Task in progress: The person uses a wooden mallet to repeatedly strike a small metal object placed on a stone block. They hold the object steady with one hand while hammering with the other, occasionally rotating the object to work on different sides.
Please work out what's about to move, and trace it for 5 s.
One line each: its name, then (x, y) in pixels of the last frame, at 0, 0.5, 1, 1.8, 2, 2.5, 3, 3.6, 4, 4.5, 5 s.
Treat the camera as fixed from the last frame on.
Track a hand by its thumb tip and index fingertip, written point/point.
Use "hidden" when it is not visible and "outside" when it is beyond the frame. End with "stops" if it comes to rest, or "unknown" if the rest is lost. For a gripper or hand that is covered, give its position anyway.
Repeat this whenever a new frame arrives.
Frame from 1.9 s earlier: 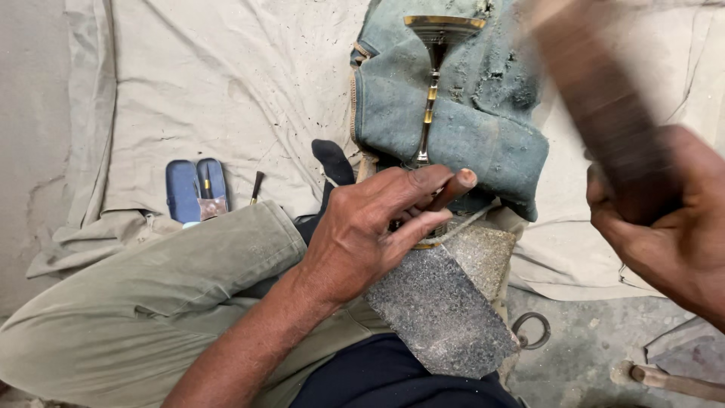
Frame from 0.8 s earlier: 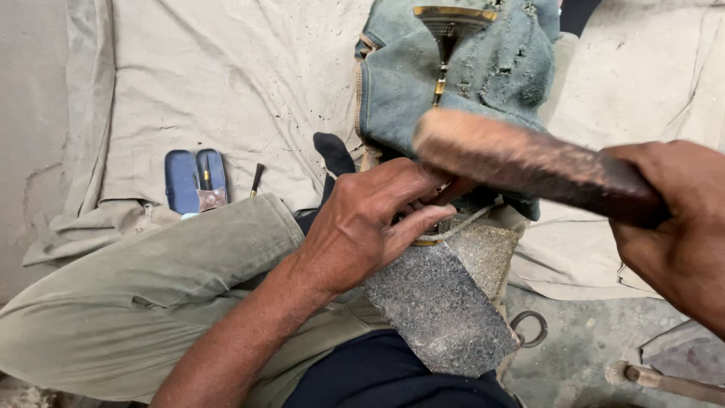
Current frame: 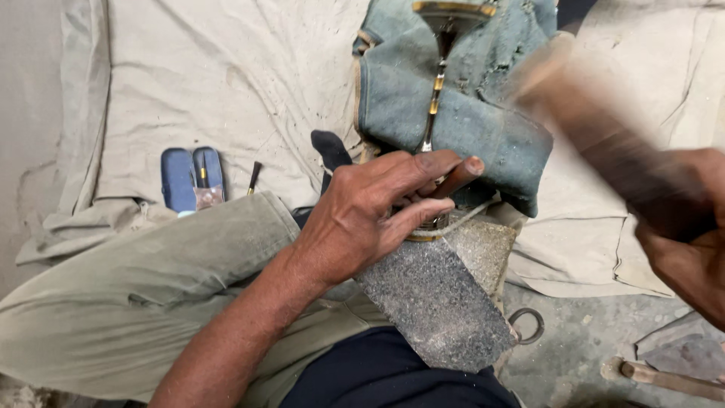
wooden mallet stick: (612, 142) (617, 148) (637, 140) (639, 137) (618, 143) (653, 233) (592, 163) (650, 207) (658, 143) (573, 173) (586, 154)
small brown chisel: (454, 181) (460, 183) (455, 190) (442, 202) (440, 199) (449, 196) (450, 193) (457, 169) (447, 174) (448, 190) (448, 179)
left hand: (442, 213)/(453, 157) (448, 214)/(459, 161) (446, 220)/(457, 168) (432, 228)/(444, 183) (430, 226)/(441, 182) (437, 224)/(452, 181) (446, 221)/(460, 171) (456, 202)/(468, 146) (439, 206)/(454, 155) (440, 217)/(456, 173) (434, 207)/(450, 162)
right hand: (631, 212)/(631, 183) (637, 218)/(639, 188) (654, 186)/(656, 165) (601, 228)/(605, 196) (593, 228)/(594, 201) (620, 219)/(640, 198) (634, 226)/(648, 199) (616, 211)/(642, 172) (613, 195)/(615, 171) (643, 213)/(628, 198) (612, 214)/(616, 193)

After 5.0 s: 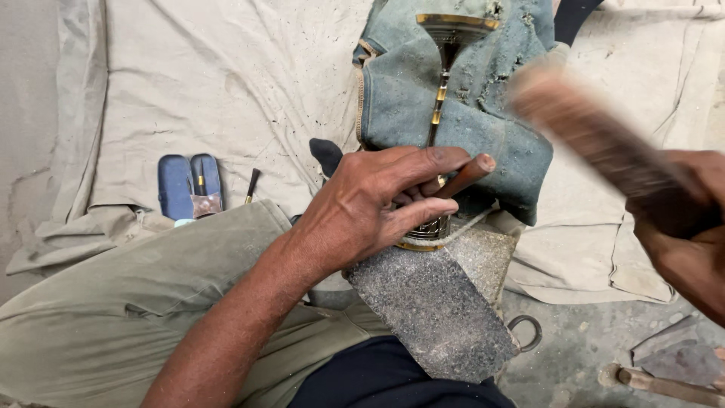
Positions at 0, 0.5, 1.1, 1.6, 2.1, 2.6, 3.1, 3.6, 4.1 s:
wooden mallet stick: (612, 150) (602, 146) (599, 164) (687, 118) (622, 151) (703, 171) (705, 191) (680, 132) outside
small brown chisel: (462, 180) (454, 177) (453, 175) (450, 174) (450, 172) (452, 167) (459, 168) (454, 177) (515, 131)
left hand: (446, 214)/(465, 161) (441, 212)/(458, 159) (443, 208)/(459, 153) (437, 210)/(454, 153) (440, 206)/(458, 153) (440, 203)/(455, 148) (448, 202)/(467, 146) (461, 201)/(473, 152) (534, 158)/(520, 105)
right hand: (644, 217)/(648, 193) (638, 200)/(635, 180) (655, 200)/(634, 196) (640, 210)/(635, 207) (639, 212)/(643, 213) (647, 206)/(648, 204) (649, 195)/(650, 185) (660, 202)/(671, 188) (685, 184)/(705, 148)

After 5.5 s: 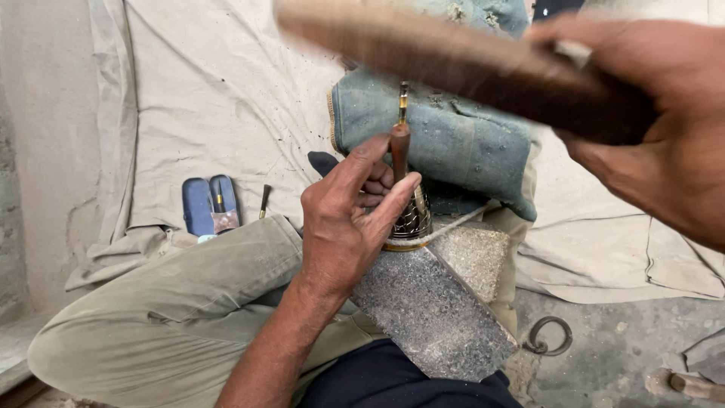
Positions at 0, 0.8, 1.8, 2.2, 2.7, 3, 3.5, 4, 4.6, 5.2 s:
wooden mallet stick: (464, 66) (417, 90) (566, 78) (573, 91) (507, 152) (569, 91) (501, 147) (498, 141) (495, 245) hidden
small brown chisel: (400, 156) (371, 148) (347, 158) (347, 159) (337, 164) (339, 157) (336, 159) (328, 158) (225, 202) (334, 239)
black and gold engraved goblet: (403, 117) (403, 117) (403, 117) (403, 117) (403, 117) (403, 117) (403, 117) (403, 117) (403, 117) (397, 155)
left hand: (415, 184)/(393, 138) (380, 180)/(363, 127) (347, 194)/(345, 138) (344, 193)/(347, 142) (335, 196)/(340, 142) (337, 194)/(342, 141) (334, 191)/(337, 137) (325, 191)/(329, 138) (237, 201)/(242, 190) (373, 293)/(345, 199)
right hand: (564, 125)/(538, 56) (537, 141)/(522, 111) (551, 178)/(557, 157) (548, 187)/(558, 163) (541, 193)/(554, 167) (537, 191)/(553, 164) (534, 187)/(552, 160) (534, 184)/(559, 157) (473, 276)/(491, 256) (399, 293)/(421, 227)

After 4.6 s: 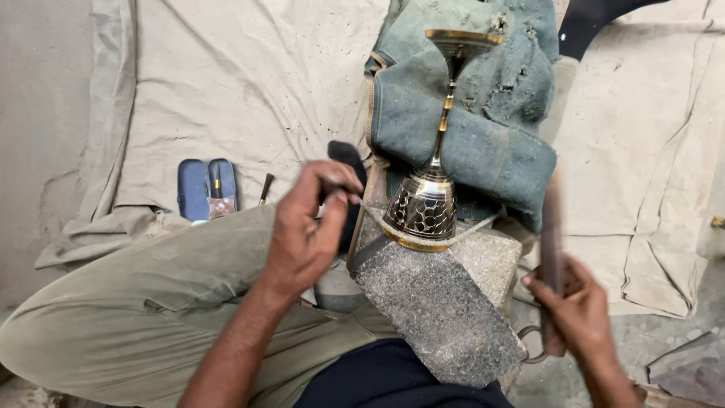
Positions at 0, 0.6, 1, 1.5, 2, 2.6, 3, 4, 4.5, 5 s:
wooden mallet stick: (552, 255) hidden hidden hidden hidden hidden hidden hidden (564, 368) (645, 407)
small brown chisel: (338, 189) (434, 237) (383, 223) (363, 248) (360, 248) (356, 249) (354, 250) (429, 237) (388, 282) (353, 300)
black and gold engraved goblet: (438, 144) (466, 160) (463, 150) (456, 152) (456, 152) (456, 152) (456, 152) (462, 152) (447, 163) (419, 175)
dark grey speckled stone slab: (439, 313) (439, 313) (439, 313) (435, 312) (439, 307) (439, 307) (445, 319) (426, 310) (412, 307) (412, 307)
worn blue denim cloth pad: (467, 111) (467, 111) (467, 111) (467, 111) (459, 92) (453, 91) stops
left hand: (352, 189)/(356, 178) (477, 295)/(442, 197) (431, 266)/(402, 191) (395, 239)/(393, 228) (415, 146)/(400, 89) (400, 164)/(385, 129) (402, 241)/(392, 217) (458, 275)/(447, 207) (435, 292)/(414, 266) (396, 309)/(380, 284)
right hand: (528, 284)/(544, 265) (498, 297)/(524, 232) (497, 318)/(523, 272) (504, 330)/(516, 304) (503, 189)/(553, 128) (564, 240)/(632, 211) (505, 362)/(523, 340) (472, 327)/(505, 290) (515, 403)/(539, 356) outside

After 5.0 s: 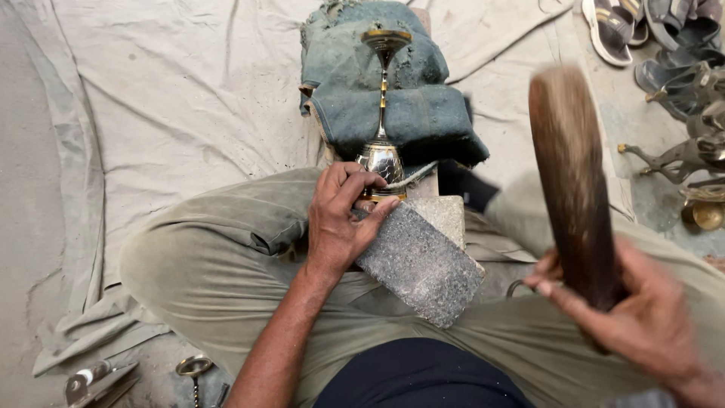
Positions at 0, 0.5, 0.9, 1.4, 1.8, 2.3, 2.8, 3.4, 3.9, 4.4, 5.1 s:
wooden mallet stick: (572, 193) (416, 124) (477, 118) (533, 103) (548, 59) (419, 109) (437, 115) (432, 92) (405, 104) (407, 100) (428, 88)
small brown chisel: (362, 205) (351, 199) (325, 155) (345, 132) (349, 146) (356, 122) (335, 148) (353, 122) (352, 140) (325, 117) (354, 136)
black and gold engraved goblet: (382, 117) (373, 109) (374, 84) (381, 97) (393, 107) (391, 99) (391, 89) (397, 75) (382, 94) (383, 99) (375, 80)
white rope loop: (404, 181) (390, 184) (390, 155) (397, 163) (401, 174) (396, 152) (391, 158) (398, 139) stops
left hand: (395, 202)/(378, 184) (384, 192)/(363, 177) (363, 154)/(363, 139) (348, 146)/(351, 127) (349, 166)/(354, 148) (397, 161)/(359, 113) (362, 151)/(363, 147) (365, 126)/(364, 108) (363, 135)/(358, 124) (321, 116)/(323, 115) (361, 143)/(356, 127)
right hand: (551, 296)/(549, 258) (441, 199)/(416, 142) (462, 186)/(480, 170) (514, 166)/(516, 147) (525, 83)/(525, 84) (438, 169)/(416, 129) (451, 173)/(434, 143) (453, 152)/(421, 107) (429, 161)/(409, 134) (428, 152)/(400, 120) (437, 154)/(408, 111)

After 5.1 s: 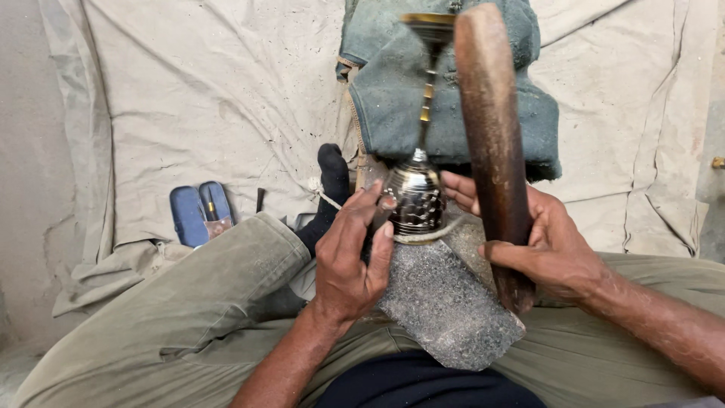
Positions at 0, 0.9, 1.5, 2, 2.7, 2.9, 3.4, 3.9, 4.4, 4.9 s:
wooden mallet stick: (496, 156) (484, 159) (712, 214) (690, 125) (570, 28) outside outside outside (662, 25) outside
small brown chisel: (379, 215) (407, 213) (421, 138) (432, 120) (448, 106) (448, 101) (450, 109) (448, 108) (446, 112) (458, 119)
black and gold engraved goblet: (423, 134) (442, 135) (458, 74) stops
left hand: (387, 226)/(384, 203) (412, 221)/(410, 197) (436, 177)/(431, 137) (447, 156)/(437, 125) (446, 156)/(460, 80) (445, 154)/(457, 81) (446, 158)/(460, 83) (445, 157)/(458, 85) (440, 158)/(454, 86) (462, 160)/(472, 92)
right hand: (486, 252)/(460, 181) (483, 247)/(466, 179) (648, 227)/(654, 182) (619, 179)/(637, 117) (632, 99)/(618, 57) (621, 100)/(609, 61) (659, 104)/(654, 65) (669, 90)/(688, 42) (657, 113)/(665, 76) (658, 130)/(684, 101)

